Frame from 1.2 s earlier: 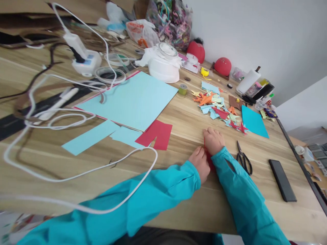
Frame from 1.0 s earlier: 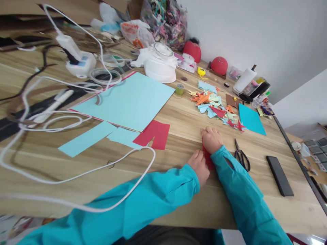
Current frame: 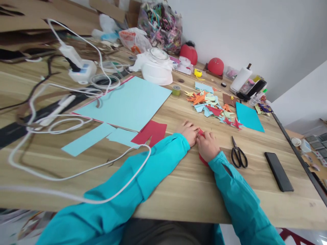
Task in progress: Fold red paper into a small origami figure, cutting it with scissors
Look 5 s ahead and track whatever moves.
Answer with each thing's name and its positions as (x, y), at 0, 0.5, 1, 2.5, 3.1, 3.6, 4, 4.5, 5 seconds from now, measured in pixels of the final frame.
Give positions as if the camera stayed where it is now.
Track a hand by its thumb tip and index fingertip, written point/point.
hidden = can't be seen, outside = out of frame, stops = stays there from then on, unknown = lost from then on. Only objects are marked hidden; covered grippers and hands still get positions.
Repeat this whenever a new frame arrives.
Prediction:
folded red paper: (202, 146) (206, 145) (208, 142) (213, 141) (212, 140) (214, 138) (215, 139) (215, 139) (213, 141)
left hand: (198, 136)/(200, 133) (197, 135)/(199, 133) (200, 141)/(202, 134) (200, 139)/(208, 139) (205, 145)/(207, 141) (209, 142)/(205, 141) (210, 141)/(199, 140) (208, 135)/(203, 137) (210, 145)/(205, 142)
right hand: (197, 139)/(198, 137) (200, 163)/(198, 158) (205, 150)/(209, 148) (217, 146)/(217, 141) (213, 149)/(214, 143) (213, 145)/(218, 145) (212, 146)/(216, 139) (213, 145)/(213, 144) (214, 144)/(211, 145)

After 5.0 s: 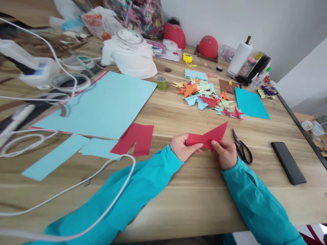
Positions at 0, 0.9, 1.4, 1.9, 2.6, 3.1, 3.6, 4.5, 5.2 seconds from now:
folded red paper: (209, 139) (214, 141) (210, 148) (218, 141) (214, 145) (220, 142) (212, 143) (208, 141) (207, 139)
left hand: (206, 144)/(201, 141) (206, 147)/(205, 142) (203, 147)/(205, 144) (204, 145)/(209, 146) (201, 144)/(205, 145) (201, 139)/(202, 147) (206, 148)/(205, 144) stops
right hand: (211, 142)/(209, 144) (209, 147)/(211, 144) (211, 149)/(212, 148) (211, 146)/(212, 146) (212, 147)/(216, 146) (212, 144)/(214, 144) (206, 150)/(206, 150) (203, 150)/(204, 150) (203, 149)/(206, 149)

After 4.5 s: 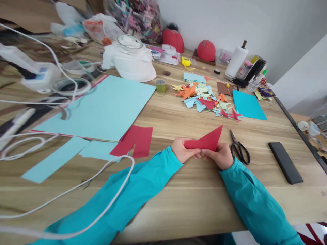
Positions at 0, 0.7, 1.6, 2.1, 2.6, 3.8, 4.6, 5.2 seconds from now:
left hand: (206, 151)/(202, 147) (205, 150)/(202, 145) (203, 147)/(199, 144) (207, 151)/(203, 145) (199, 143)/(194, 139) (198, 146)/(201, 147) (200, 146)/(203, 147) (199, 146)/(201, 144)
right hand: (201, 151)/(203, 151) (201, 150)/(204, 150) (204, 146)/(206, 149) (200, 151)/(203, 152) (209, 143)/(212, 148) (212, 141)/(217, 152) (207, 151)/(202, 149) (210, 149)/(204, 148)

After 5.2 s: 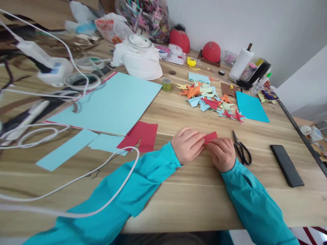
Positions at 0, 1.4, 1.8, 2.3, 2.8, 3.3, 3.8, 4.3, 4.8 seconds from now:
folded red paper: (209, 138) (206, 137) (211, 132) (202, 140) (207, 146) (207, 148) (209, 149) (210, 145) (213, 143)
left hand: (202, 144)/(204, 142) (204, 149)/(208, 149) (192, 136)/(194, 137) (201, 138)/(199, 133) (204, 147)/(203, 142) (206, 149)/(204, 147) (207, 147)/(202, 150) (203, 136)/(202, 142) (208, 155)/(210, 155)
right hand: (212, 147)/(207, 146) (208, 150)/(201, 148) (220, 142)/(215, 138) (211, 152)/(207, 147) (206, 147)/(206, 142) (208, 145)/(205, 144) (208, 144)/(207, 143) (210, 144)/(210, 141) (211, 142)/(208, 143)

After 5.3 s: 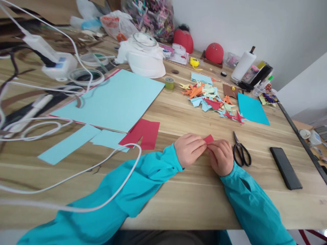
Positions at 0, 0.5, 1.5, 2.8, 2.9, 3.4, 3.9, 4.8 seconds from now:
folded red paper: (208, 140) (209, 141) (205, 138) (204, 138) (202, 136) (208, 144) (208, 150) (205, 169)
left hand: (205, 149)/(208, 148) (204, 149)/(203, 149) (201, 144)/(202, 145) (208, 139)/(198, 145) (205, 136)/(198, 143) (202, 139)/(200, 142) (209, 151)/(205, 160) (208, 156)/(203, 164)
right hand: (210, 150)/(205, 149) (211, 151)/(204, 148) (214, 147)/(209, 145) (203, 154)/(203, 153) (204, 154)/(206, 148) (213, 148)/(209, 148) (212, 149)/(211, 152) (211, 147)/(213, 153)

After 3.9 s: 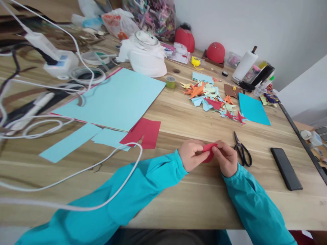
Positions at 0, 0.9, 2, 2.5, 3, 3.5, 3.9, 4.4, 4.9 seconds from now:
folded red paper: (209, 150) (206, 169) (223, 149) (211, 159) (208, 163) (210, 159) (211, 136) (210, 132) (201, 127)
left hand: (210, 151)/(206, 159) (209, 156)/(204, 164) (202, 155)/(204, 164) (212, 154)/(209, 158) (210, 156)/(207, 161) (211, 155)/(208, 160) (206, 135)/(204, 141) (215, 144)/(206, 136) (208, 134)/(204, 130)
right hand: (213, 149)/(212, 152) (212, 147)/(214, 153) (236, 134)/(237, 138) (212, 146)/(213, 146) (211, 147)/(213, 149) (222, 139)/(218, 140) (220, 146)/(216, 142) (213, 150)/(207, 147) (240, 156)/(241, 149)

